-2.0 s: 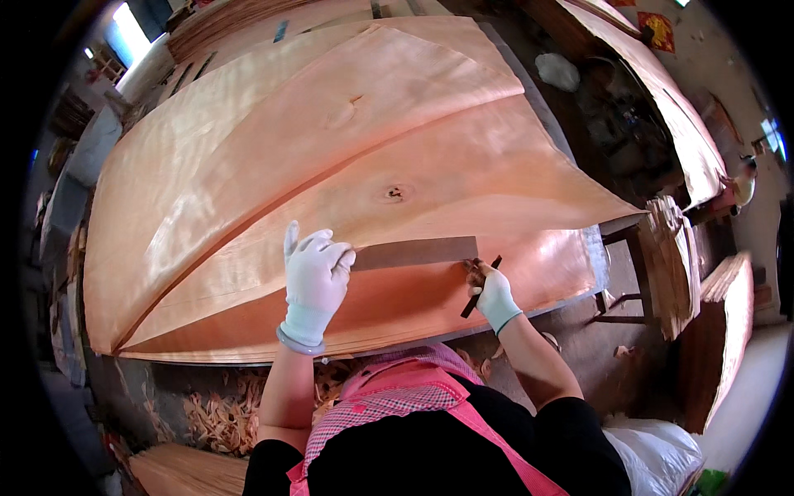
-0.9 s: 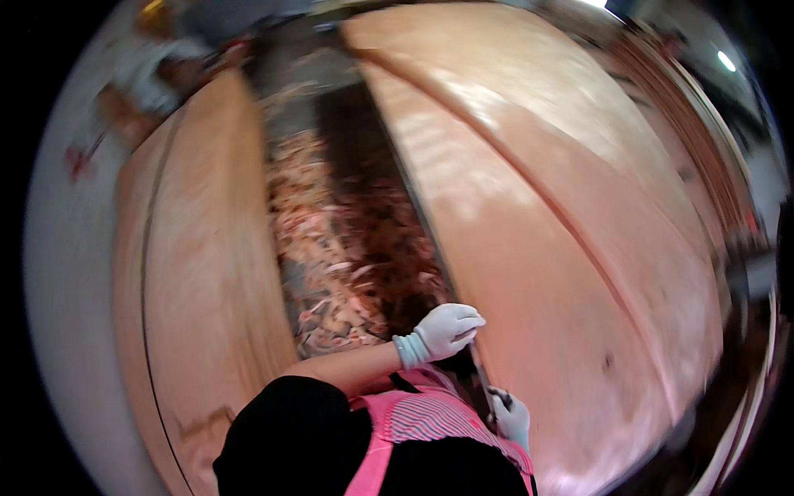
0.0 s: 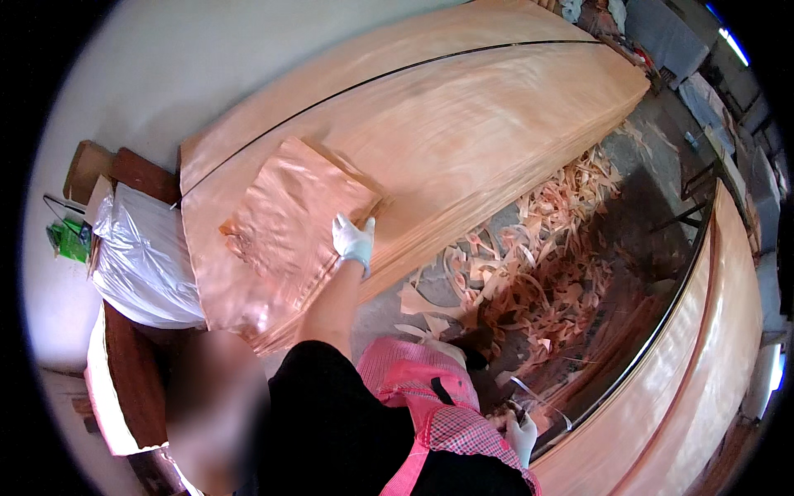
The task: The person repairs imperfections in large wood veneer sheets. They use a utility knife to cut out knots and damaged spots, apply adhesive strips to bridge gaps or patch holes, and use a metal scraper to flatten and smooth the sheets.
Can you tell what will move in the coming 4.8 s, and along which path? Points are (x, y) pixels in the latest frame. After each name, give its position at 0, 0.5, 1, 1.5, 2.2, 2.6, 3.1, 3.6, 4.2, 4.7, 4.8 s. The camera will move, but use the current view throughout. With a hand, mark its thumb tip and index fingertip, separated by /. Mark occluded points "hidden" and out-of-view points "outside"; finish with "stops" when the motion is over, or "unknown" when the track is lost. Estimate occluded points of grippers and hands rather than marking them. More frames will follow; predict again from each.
black utility knife: (516, 410) (513, 431) (513, 432) (507, 428) (465, 482) (437, 485) (462, 495) outside outside outside outside
small square veneer sheet: (298, 221) (300, 219) (300, 214) (403, 187) (702, 460) outside outside (588, 485) (575, 493) stops
left hand: (374, 221)/(344, 211) (366, 211)/(353, 204) (357, 203)/(354, 207) (473, 164)/(469, 163) outside outside (583, 451)/(589, 452) (628, 452)/(657, 434) (642, 432)/(645, 430) (640, 424)/(644, 422) (639, 424)/(643, 423)
right hand: (512, 413)/(511, 405) (508, 429)/(508, 422) (505, 430)/(506, 423) (501, 425)/(503, 416) (461, 479)/(466, 472) (442, 482)/(448, 477) (468, 495)/(471, 488) outside outside outside outside

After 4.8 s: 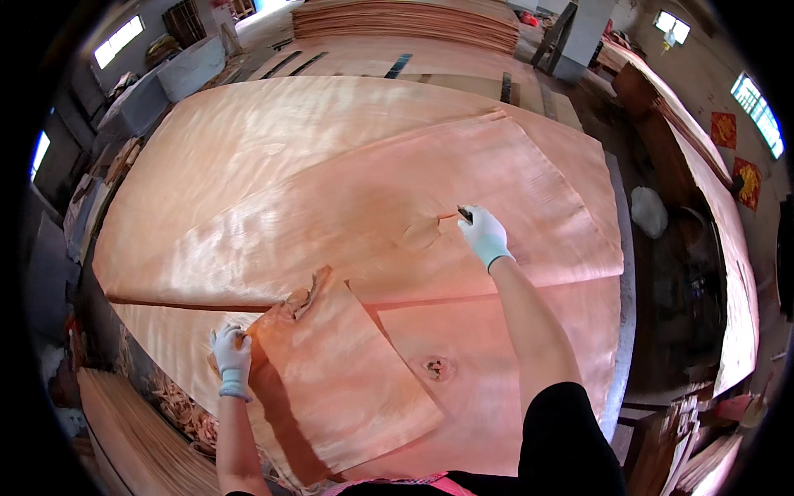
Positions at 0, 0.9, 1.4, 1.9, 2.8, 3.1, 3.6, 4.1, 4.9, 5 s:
black utility knife: (466, 216) (463, 213) (535, 335) (517, 411) (489, 351) (469, 378) (484, 375) (413, 361) (421, 351) (426, 349)
small square veneer sheet: (337, 374) (324, 376) (315, 258) (412, 300) (357, 315) (371, 318) (386, 318) stops
left hand: (245, 341)/(241, 338) (228, 357)/(226, 355) (162, 271)/(154, 261) (324, 382)/(334, 383) (293, 366)/(295, 363) (357, 388)/(353, 372) (412, 370)/(406, 348) (396, 360)/(394, 335) (417, 364)/(390, 333) (416, 365)/(390, 333)
right hand: (459, 222)/(461, 211) (461, 223)/(452, 207) (530, 335)/(525, 320) (528, 383)/(516, 372) (465, 333)/(468, 339) (457, 370)/(462, 378) (469, 376)/(474, 363) (423, 384)/(424, 355) (439, 351)/(406, 352) (448, 348)/(415, 347)

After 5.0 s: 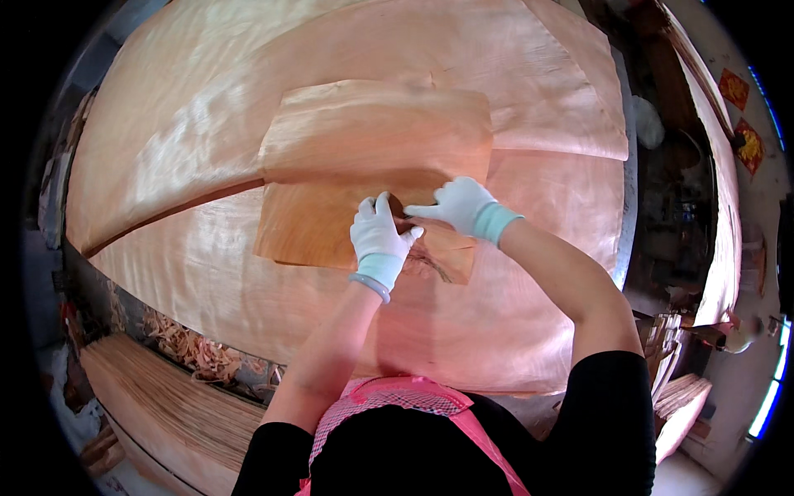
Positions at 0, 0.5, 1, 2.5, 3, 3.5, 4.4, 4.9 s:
black utility knife: (424, 211) (483, 268) (446, 245) (463, 227) (464, 219) (465, 220) (455, 256) (458, 259)
small square veneer sheet: (375, 174) (375, 174) (369, 170) (205, 221) stops
oval veneer patch: (403, 213) (403, 213) (390, 222) (441, 219) (440, 211) (443, 206) (423, 225) (429, 230)
white adhesive tape length: hidden hidden hidden (297, 364) (297, 364) (296, 363) (398, 251) (413, 218)
left hand: (413, 231)/(382, 195) (415, 230)/(383, 196) (390, 224)/(364, 197) (222, 353)/(219, 352) (299, 362)/(297, 344) (299, 359)/(304, 357) (391, 256)/(393, 257) (413, 220)/(409, 232)
right hand: (448, 210)/(412, 209) (490, 287)/(494, 253) (434, 254)/(433, 222) (472, 237)/(450, 217) (469, 227)/(455, 213) (460, 225)/(458, 213) (446, 251)/(431, 226) (447, 256)/(430, 228)

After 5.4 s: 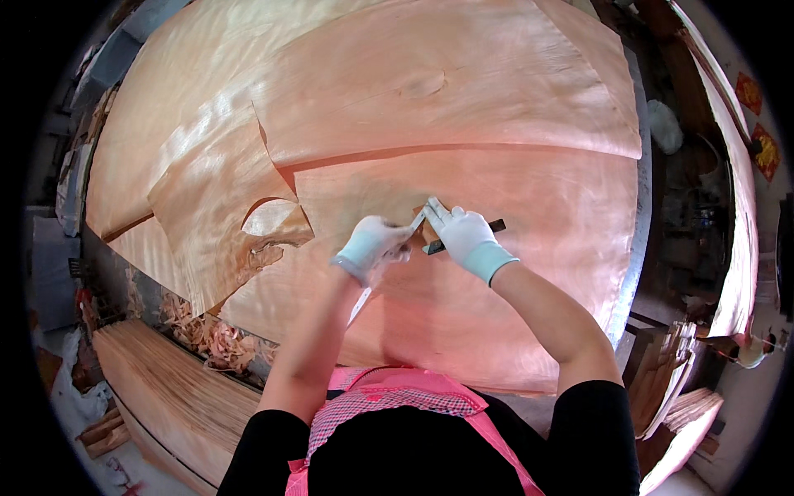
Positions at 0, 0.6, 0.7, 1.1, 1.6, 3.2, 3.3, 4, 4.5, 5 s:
black utility knife: (464, 236) (464, 240) (471, 245) (494, 229) (498, 219) (440, 355) (441, 357) (460, 379) (476, 371) (468, 366)
white adhesive tape length: (414, 223) (406, 234) (431, 249) (460, 248) (450, 252) (299, 351) (300, 348) stops
left hand: (412, 232)/(410, 238) (405, 239)/(407, 243) (426, 257)/(427, 261) (447, 261)/(443, 270) (448, 255)/(446, 265) (309, 348)/(311, 346) (311, 346)/(313, 343) (310, 339)/(315, 338) (296, 340)/(290, 324) (255, 343)/(240, 330)
right hand: (447, 239)/(428, 208) (448, 244)/(437, 209) (448, 261)/(448, 238) (476, 237)/(486, 239) (497, 225)/(494, 215) (440, 364)/(425, 336) (441, 366)/(427, 338) (454, 386)/(450, 360) (469, 373)/(480, 352) (465, 369)/(474, 346)

